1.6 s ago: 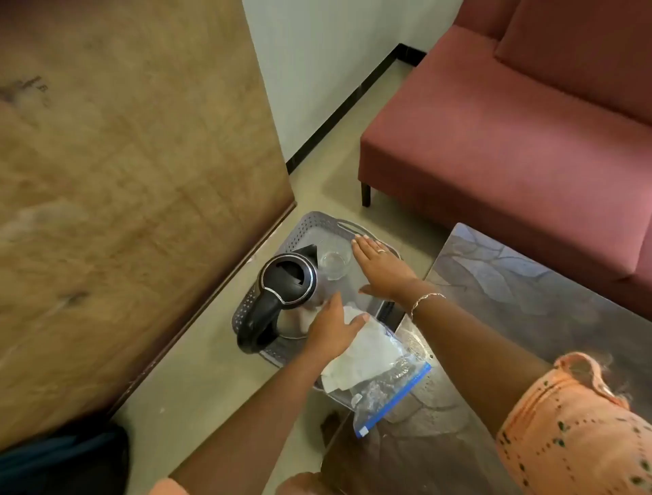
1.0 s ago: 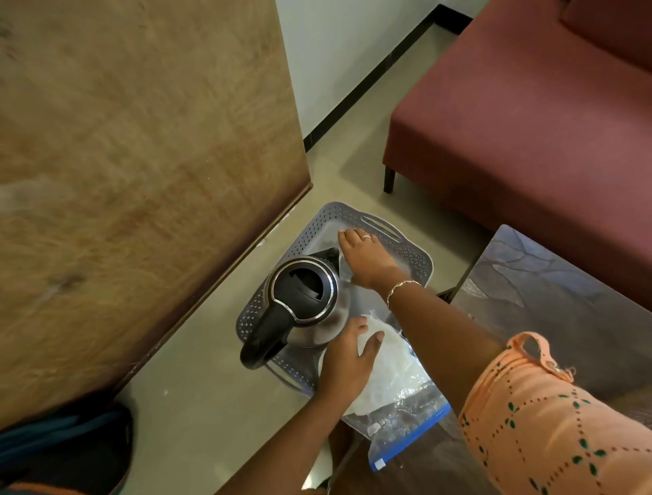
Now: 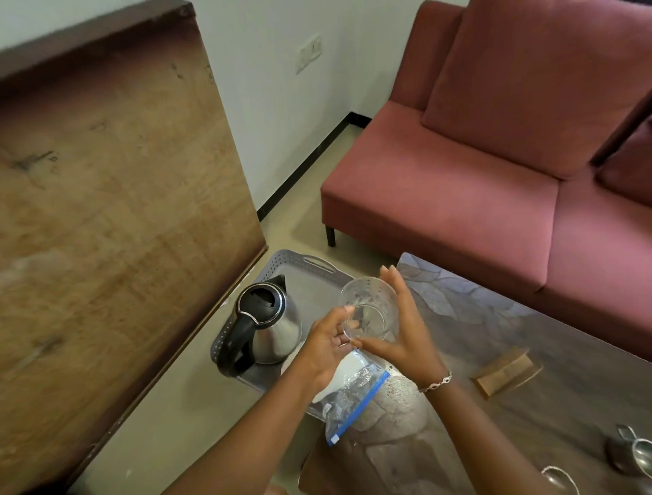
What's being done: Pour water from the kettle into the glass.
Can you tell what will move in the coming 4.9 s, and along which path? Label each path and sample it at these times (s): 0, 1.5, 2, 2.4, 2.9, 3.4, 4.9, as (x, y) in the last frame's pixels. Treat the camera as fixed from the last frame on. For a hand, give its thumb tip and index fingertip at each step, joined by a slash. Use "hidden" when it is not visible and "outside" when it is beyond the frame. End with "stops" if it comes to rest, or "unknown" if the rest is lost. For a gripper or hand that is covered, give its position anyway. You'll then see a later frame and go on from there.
clear drinking glass: (369, 306) (433, 334) (495, 361) (570, 394) outside outside (651, 474)
steel kettle with black handle: (264, 324) (270, 309) (318, 297) (431, 303) (544, 351) (588, 372) (643, 396)
left hand: (358, 312)/(364, 312) (244, 336)/(240, 318) (264, 305)/(277, 288) (407, 266)/(422, 268) (618, 295)/(601, 254) outside outside
right hand: (348, 339)/(378, 268) (408, 368)/(446, 304) (457, 393)/(500, 323) (525, 425)/(573, 357) (617, 478)/(639, 396) (599, 480)/outside outside

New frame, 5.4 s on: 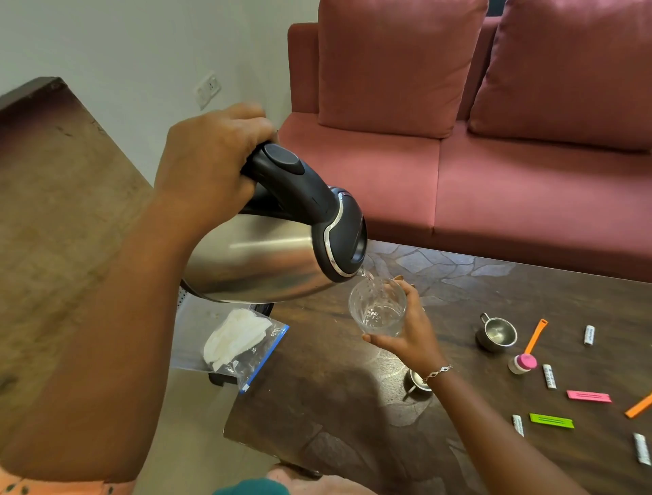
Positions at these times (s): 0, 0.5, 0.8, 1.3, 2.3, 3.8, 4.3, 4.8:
clear drinking glass: (378, 307) (380, 310) (384, 312) (389, 312) (395, 317) (400, 320) stops
steel kettle with black handle: (277, 239) (279, 241) (282, 241) (286, 239) (297, 246) (316, 272) stops
left hand: (247, 156)/(265, 154) (251, 159)/(268, 151) (255, 155)/(271, 149) (261, 155)/(278, 149) (275, 168)/(288, 165) (299, 206)/(313, 203) (304, 204)/(319, 202) (303, 211)/(320, 207)
right hand: (359, 338)/(386, 282) (363, 340)/(389, 285) (367, 344)/(394, 288) (371, 342)/(398, 288) (377, 346)/(404, 295) (382, 347)/(413, 297) stops

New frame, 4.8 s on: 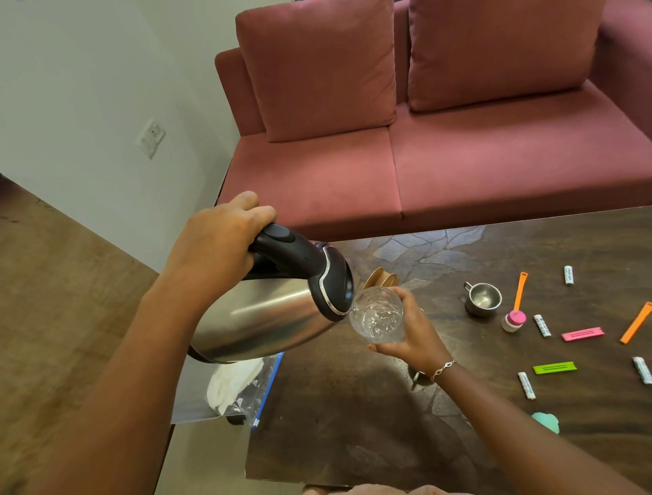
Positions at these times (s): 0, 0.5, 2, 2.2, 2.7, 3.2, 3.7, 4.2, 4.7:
clear drinking glass: (377, 314) (380, 318) (383, 323) (383, 324) (384, 325) (384, 327) (382, 328) (379, 327) (371, 323)
steel kettle with black handle: (274, 298) (274, 306) (278, 320) (279, 323) (281, 327) (280, 330) (278, 331) stops
left hand: (242, 241)/(257, 234) (247, 244)/(260, 237) (262, 250)/(276, 246) (266, 251)/(279, 249) (276, 256)/(288, 254) (277, 258)/(289, 261) (279, 262)/(285, 266) (280, 262)/(285, 264) (247, 289)/(256, 287)
right hand: (365, 348)/(383, 289) (369, 350)/(387, 292) (371, 356)/(390, 298) (371, 355)/(390, 298) (372, 357)/(391, 299) (372, 360)/(391, 302) (370, 361)/(387, 303) (367, 359)/(384, 301) (358, 356)/(374, 297)

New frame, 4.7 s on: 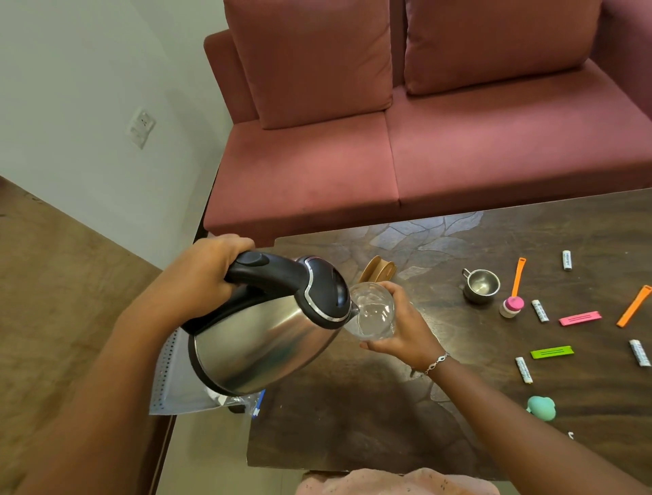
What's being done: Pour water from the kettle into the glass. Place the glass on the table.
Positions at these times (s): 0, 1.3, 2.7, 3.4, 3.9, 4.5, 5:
clear drinking glass: (369, 311) (240, 304) (201, 319) (215, 313) (268, 295) (349, 287) (401, 272)
steel kettle with black handle: (270, 325) (143, 334) (168, 356) stops
left hand: (241, 280)/(249, 277) (110, 348)/(104, 333) (167, 384)/(157, 390) (170, 296)/(191, 303) (249, 294)/(269, 303) (334, 288)/(347, 293) (390, 267)/(389, 282)
right hand: (355, 345)/(372, 285) (225, 340)/(246, 279) (182, 358)/(209, 294) (196, 347)/(229, 288) (250, 329)/(275, 273) (339, 312)/(348, 245) (401, 293)/(402, 243)

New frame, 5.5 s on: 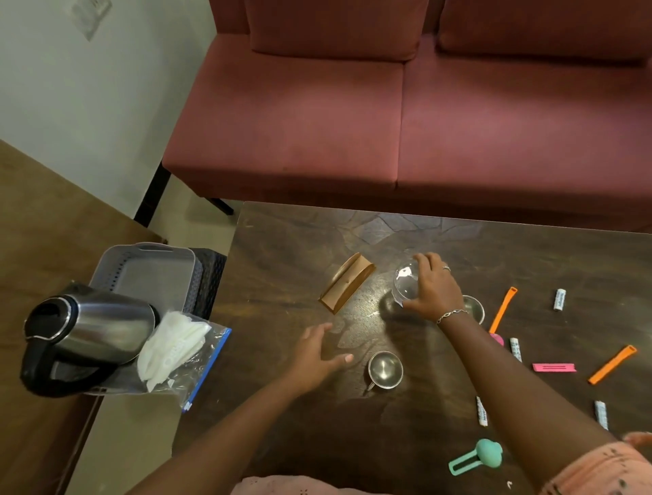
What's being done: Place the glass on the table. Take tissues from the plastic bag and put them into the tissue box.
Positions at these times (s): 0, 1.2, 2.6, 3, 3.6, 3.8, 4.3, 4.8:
blue-zip plastic bag of tissues: (181, 354) (181, 354) (181, 354) (172, 351) (129, 338) (150, 340) (207, 329) (251, 347)
left hand: (353, 352)/(333, 316) (324, 360)/(311, 317) (145, 395)/(136, 351) (136, 403)/(126, 355) (71, 365)/(78, 337) (89, 353)/(84, 338) (155, 313)/(155, 320) (213, 311)/(222, 312)
right hand: (400, 302)/(415, 257) (385, 303)/(403, 263) (189, 368)/(197, 361) (170, 361)/(171, 364) (107, 326)/(100, 331) (127, 317)/(121, 321) (176, 291)/(176, 303) (211, 307)/(204, 302)

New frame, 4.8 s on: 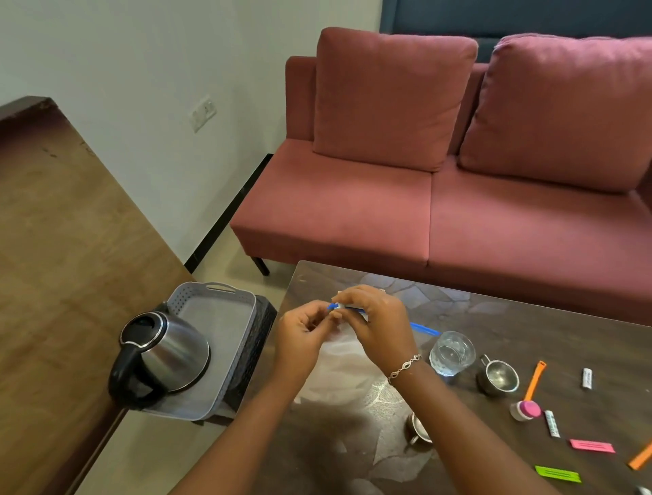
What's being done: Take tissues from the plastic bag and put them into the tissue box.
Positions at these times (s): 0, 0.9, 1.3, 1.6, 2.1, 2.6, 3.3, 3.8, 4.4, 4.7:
blue-zip plastic bag of tissues: (341, 357) (360, 340) (364, 360) (358, 322) (390, 333) (406, 313) (384, 344) (386, 332) (384, 335) (385, 341)
left hand: (344, 309)/(347, 312) (363, 301)/(361, 299) (363, 299)/(362, 305) (332, 282)/(332, 290) (275, 269)/(278, 274) (397, 304)/(395, 294) (378, 312)/(386, 303) (387, 315)/(393, 299) (388, 318)/(395, 302) (383, 319)/(395, 305)
right hand: (339, 308)/(333, 304) (363, 300)/(361, 302) (365, 305)/(373, 310) (396, 304)/(403, 312) (455, 295)/(459, 298) (447, 276)/(445, 275) (392, 305)/(386, 312) (396, 310)/(391, 312) (395, 312)/(390, 313) (395, 317)/(389, 319)

